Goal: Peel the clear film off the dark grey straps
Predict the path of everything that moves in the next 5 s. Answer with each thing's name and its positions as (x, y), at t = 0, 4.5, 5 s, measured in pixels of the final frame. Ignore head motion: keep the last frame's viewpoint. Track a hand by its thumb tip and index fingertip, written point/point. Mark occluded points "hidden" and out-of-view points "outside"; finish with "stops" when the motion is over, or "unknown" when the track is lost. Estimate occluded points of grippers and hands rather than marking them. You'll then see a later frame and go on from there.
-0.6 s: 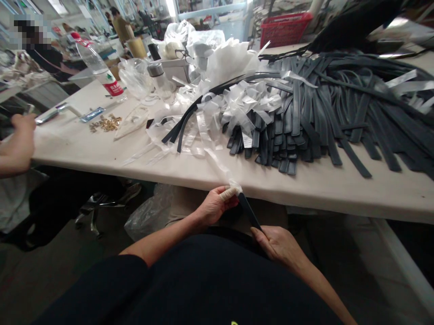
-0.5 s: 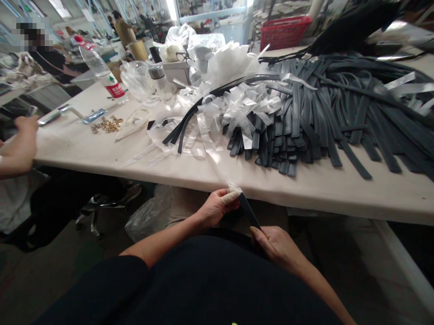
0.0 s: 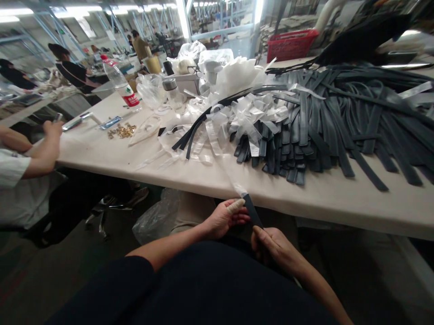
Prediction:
dark grey strap: (259, 227) (292, 243) (305, 244)
clear plastic film sleeve: (222, 161) (268, 211) (290, 230)
left hand: (244, 201)/(248, 205) (306, 294)/(314, 280) (245, 166)/(249, 166)

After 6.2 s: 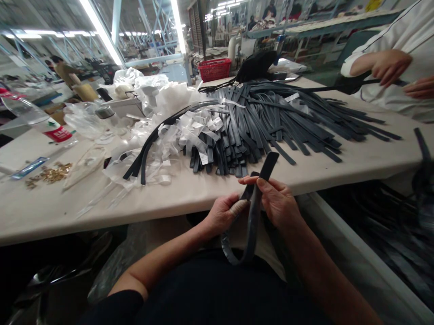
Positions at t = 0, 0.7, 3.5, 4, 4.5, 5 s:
dark grey strap: (243, 260) (240, 248) hidden hidden hidden hidden
clear plastic film sleeve: (232, 258) (231, 247) hidden hidden hidden hidden
clear plastic film sleeve: hidden hidden hidden hidden (173, 158) (185, 164)
left hand: (249, 201)/(250, 209) (238, 197)/(247, 197) (184, 190)/(184, 184) (164, 161)/(162, 167) (182, 182)/(190, 185) (208, 209)/(209, 211)
right hand: (258, 177)/(246, 179) (240, 193)/(228, 191) unknown

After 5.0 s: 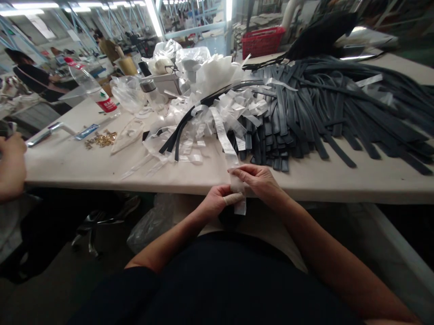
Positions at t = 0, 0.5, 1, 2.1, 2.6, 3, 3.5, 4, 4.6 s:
clear plastic film sleeve: (227, 146) (223, 146) (221, 161) (231, 154) (235, 166) (230, 168) (232, 169) stops
dark grey strap: hidden hidden hidden hidden (270, 205) (305, 236) (293, 244) (301, 249) (292, 249)
left hand: (245, 196)/(243, 198) (249, 208)/(249, 214) (243, 195)/(243, 203) (266, 167)/(267, 169) (271, 197)/(272, 198) (256, 187)/(258, 191) stops
right hand: (232, 171)/(230, 171) (231, 173)/(228, 178) (249, 142)/(251, 133) unknown

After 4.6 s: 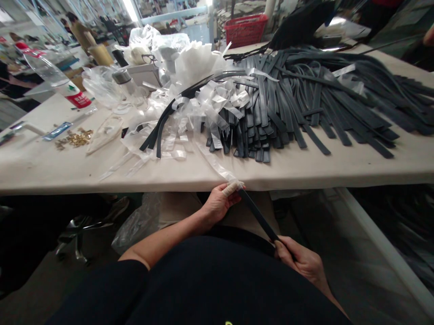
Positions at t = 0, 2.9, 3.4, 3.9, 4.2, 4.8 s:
clear plastic film sleeve: (216, 164) (230, 189) (230, 191) (237, 192) (236, 210) (229, 200)
dark grey strap: (273, 237) (252, 221) (253, 222) (259, 220) (248, 221) (235, 207)
left hand: (238, 183)/(240, 185) (260, 237)/(264, 228) (257, 233)/(261, 220) (264, 225)/(265, 219) (207, 170)/(215, 169) (212, 173)/(219, 176)

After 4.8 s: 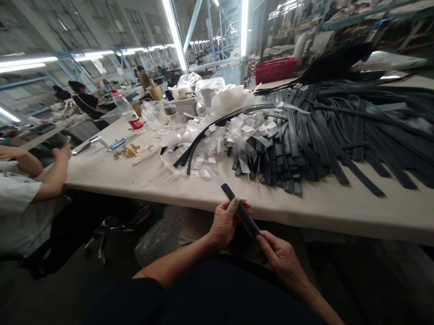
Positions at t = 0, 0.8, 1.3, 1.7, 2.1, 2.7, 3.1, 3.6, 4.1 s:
clear plastic film sleeve: (254, 229) (260, 232) (257, 232) (261, 232) (258, 236) (271, 250) (274, 252) (267, 230) (270, 237)
dark grey strap: (260, 238) (263, 236) (261, 237) (265, 238) (268, 248) (287, 262) (287, 262) (273, 238) (282, 248)
left hand: (237, 198)/(244, 201) (248, 205)/(254, 206) (237, 195)/(242, 195) (240, 195)/(247, 198) (201, 167)/(207, 169) (205, 163)/(214, 165) (244, 179)/(254, 186) (252, 193)/(259, 202) (213, 165)/(222, 170)
right hand: (256, 236)/(254, 246) (255, 229)/(254, 239) (255, 231)/(253, 242) (256, 231)/(250, 231) (284, 258)/(272, 239) (339, 296)/(334, 302) (310, 270)/(303, 246) (262, 228)/(260, 242) (300, 262)/(276, 251)

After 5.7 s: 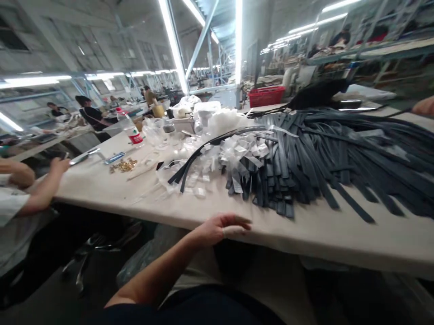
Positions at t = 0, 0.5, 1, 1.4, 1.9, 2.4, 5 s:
clear plastic film sleeve: hidden hidden (237, 178) (231, 180) (233, 181) (229, 188) (221, 192)
left hand: (247, 230)/(255, 224) (238, 197)/(240, 187) (238, 216)/(241, 217) (230, 230)/(234, 231) (244, 224)/(246, 233) (242, 224)/(241, 233) (236, 209)/(244, 214)

